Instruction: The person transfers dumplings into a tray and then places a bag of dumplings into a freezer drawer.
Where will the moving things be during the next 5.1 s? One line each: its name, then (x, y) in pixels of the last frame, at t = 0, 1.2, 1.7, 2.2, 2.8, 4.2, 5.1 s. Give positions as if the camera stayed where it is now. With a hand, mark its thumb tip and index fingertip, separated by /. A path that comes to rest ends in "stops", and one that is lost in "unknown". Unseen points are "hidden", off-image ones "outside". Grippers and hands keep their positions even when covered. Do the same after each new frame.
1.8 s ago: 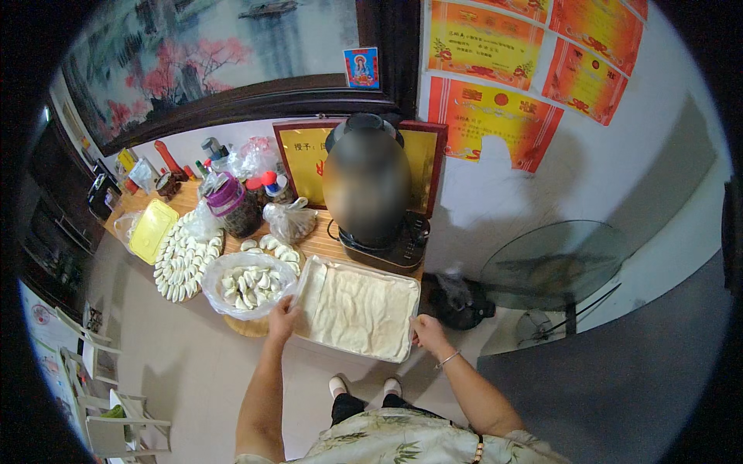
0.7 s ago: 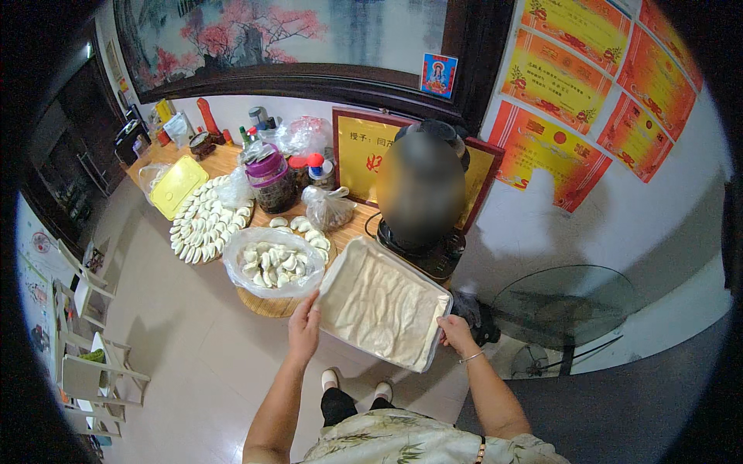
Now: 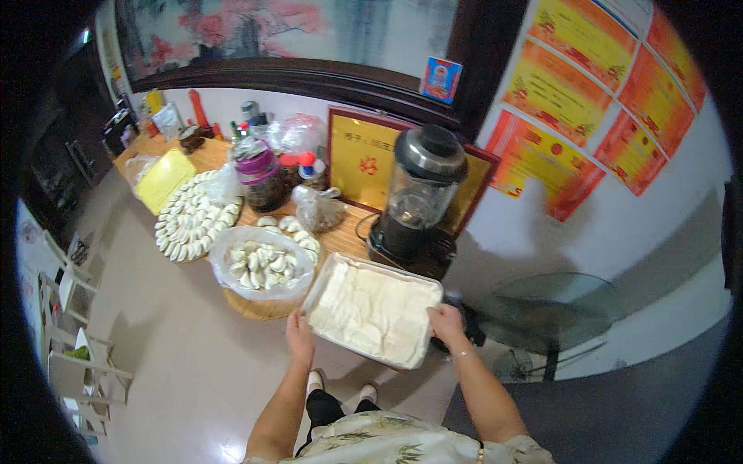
cloth-lined plastic tray: (371, 311) (304, 281) (216, 258) (149, 192) (154, 175) (167, 171) (175, 165)
left hand: (306, 319)/(305, 309) (243, 311)/(249, 311) (186, 299)/(195, 302) (150, 247)/(155, 248) (159, 216)/(159, 216) (166, 208)/(169, 211) (168, 200)/(169, 202)
right hand: (433, 308)/(435, 318) (389, 293)/(382, 288) (316, 257)/(312, 251) (229, 217)/(238, 215) (256, 237)/(264, 237) (238, 230)/(245, 234) (243, 233)/(249, 236)

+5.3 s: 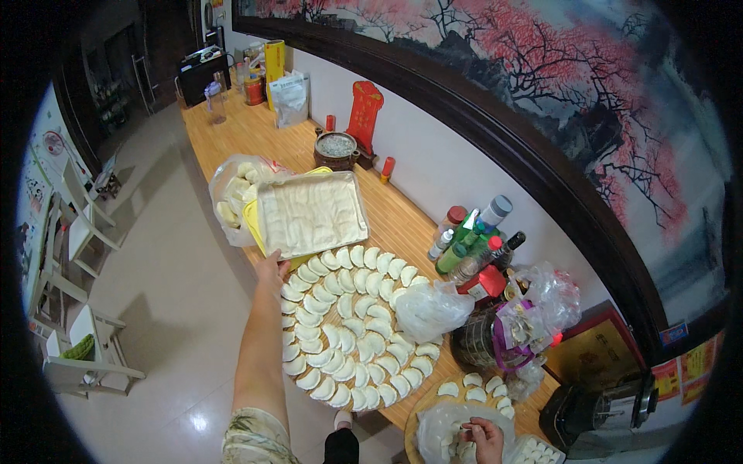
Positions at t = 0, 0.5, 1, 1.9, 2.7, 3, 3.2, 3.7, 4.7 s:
left hand: (278, 249)/(278, 252) (251, 273)/(258, 275) (370, 399)/(369, 391) outside/(482, 457) outside outside outside outside outside
right hand: (476, 426)/(471, 420) (451, 450)/(449, 441) outside outside/(511, 460) outside/(520, 463) outside outside outside outside

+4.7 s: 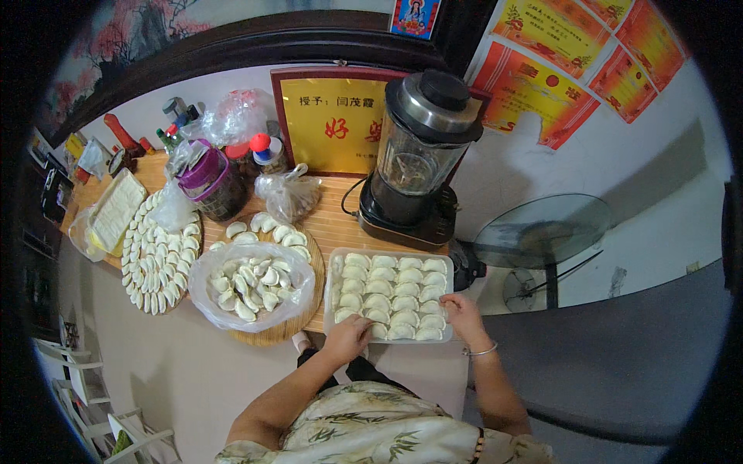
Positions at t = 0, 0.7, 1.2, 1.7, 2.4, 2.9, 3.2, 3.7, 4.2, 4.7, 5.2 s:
white dumpling: hidden hidden (426, 336) (424, 331) (339, 293) hidden hidden hidden hidden hidden hidden
white dumpling: hidden hidden hidden (379, 333) (281, 317) hidden hidden hidden hidden hidden hidden
handful of white dumplings: hidden hidden hidden hidden hidden hidden (435, 307) (433, 306) (434, 290) (416, 303) (394, 311)
handful of white dumplings: hidden hidden hidden hidden hidden hidden (439, 265) (439, 265) (439, 265) (428, 269) (425, 273)
left hand: (369, 333)/(369, 326) (372, 344)/(367, 341) (375, 346)/(367, 340) (385, 343)/(377, 330) (283, 315)/(277, 310) (345, 323)/(340, 315) (427, 319)/(428, 308) (430, 318)/(427, 309) (431, 300)/(428, 292) (421, 316)/(405, 301) (406, 317)/(383, 305)
right hand: (440, 306)/(434, 304) (433, 325)/(433, 323) (429, 320)/(430, 318) (431, 331)/(429, 321) (335, 276)/(329, 277) (414, 247)/(409, 251) (452, 288)/(450, 275) (447, 290)/(443, 280) (448, 285)/(446, 271) (430, 281)/(428, 267) (434, 282)/(434, 274)

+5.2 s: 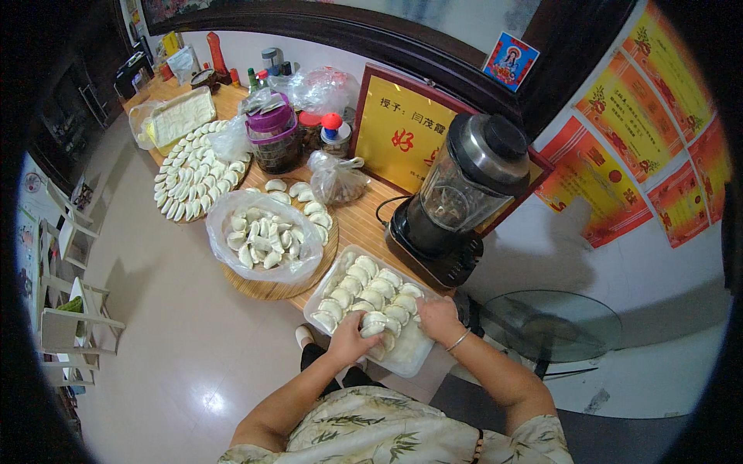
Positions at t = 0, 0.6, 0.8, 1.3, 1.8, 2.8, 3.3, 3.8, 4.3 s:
handful of white dumplings: (373, 325) (275, 267) (258, 249) hidden hidden hidden hidden hidden hidden
handful of white dumplings: (418, 306) (327, 257) (285, 237) hidden hidden hidden hidden hidden hidden
handful of white dumplings: hidden hidden hidden hidden (407, 299) (416, 306) (409, 294) (410, 300) (283, 242)
white dumpling: hidden hidden hidden hidden hidden (386, 295) (341, 305) (310, 289) (239, 231)
left hand: (380, 336)/(366, 315) (288, 271)/(276, 264) (259, 256)/(248, 249) (311, 303)/(309, 291) (384, 321)/(388, 308) (385, 308)/(378, 298) (345, 313)/(345, 311) (309, 298)/(310, 294) (241, 245)/(239, 238)
right hand: (423, 319)/(426, 312) (340, 244)/(337, 256) (299, 228)/(297, 232) (434, 281)/(429, 287) (413, 310)/(418, 312) (427, 300)/(427, 298) (412, 298)/(424, 298) (410, 297)/(419, 293) (298, 238)/(300, 233)

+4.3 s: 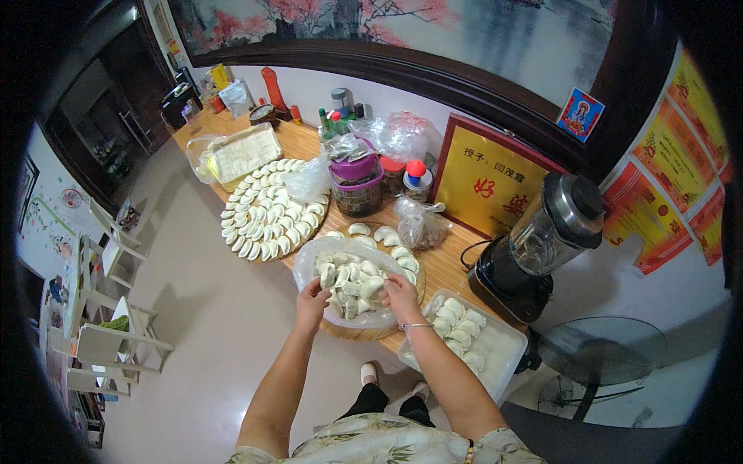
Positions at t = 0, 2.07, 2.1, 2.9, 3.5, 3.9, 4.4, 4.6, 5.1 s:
white dumpling: hidden (500, 359) (502, 358) (475, 372) (466, 377) (478, 375) (455, 356) (395, 324) hidden
white dumpling: hidden (468, 375) (469, 375) (459, 376) (458, 379) (458, 380) (401, 325) (344, 295) hidden
left hand: (331, 291)/(327, 283) (465, 374)/(462, 364) (465, 375)/(462, 364) (456, 374)/(455, 366) (451, 380)/(448, 373) (453, 384)/(451, 377) (397, 337)/(392, 330) (347, 302)/(343, 299) (346, 295)/(351, 288)
right hand: (388, 283)/(388, 278) (507, 350)/(500, 349) (509, 349)/(502, 349) (475, 368)/(476, 368) (465, 374)/(471, 376) (475, 369)/(481, 369) (461, 336)/(453, 335) (400, 303)/(393, 304) (434, 317)/(427, 315)

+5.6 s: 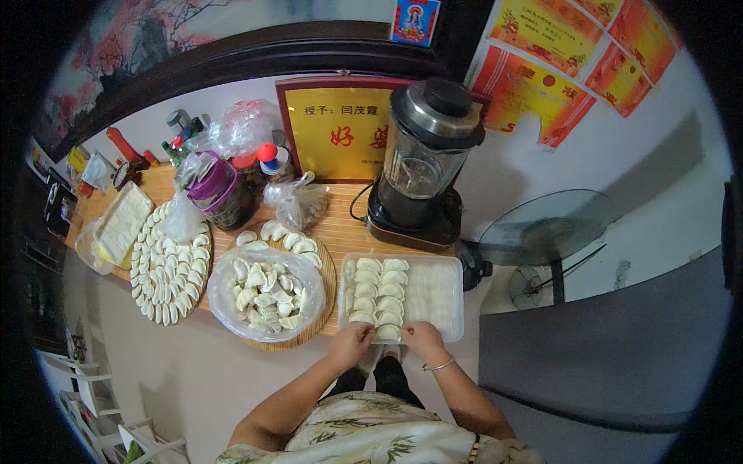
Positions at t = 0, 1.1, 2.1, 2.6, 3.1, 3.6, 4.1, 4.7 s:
white dumpling: (388, 332) (387, 331) (421, 317) (421, 314) (419, 311) (303, 292) hidden hidden
handful of white dumplings: hidden hidden (384, 310) (388, 307) (389, 317) (257, 309) hidden hidden
left hand: (371, 335)/(371, 327) (379, 335)/(375, 326) (386, 318)/(377, 302) (393, 315)/(380, 303) (396, 323)/(384, 314) (264, 306)/(250, 302) (294, 314)/(288, 303) (380, 295)/(378, 287)
right hand: (403, 330)/(409, 333) (390, 336)/(399, 328) (415, 314)/(421, 305) (417, 312)/(419, 305) (420, 305)/(417, 302) (307, 300)/(309, 283) (359, 301)/(353, 286) (398, 290)/(405, 292)

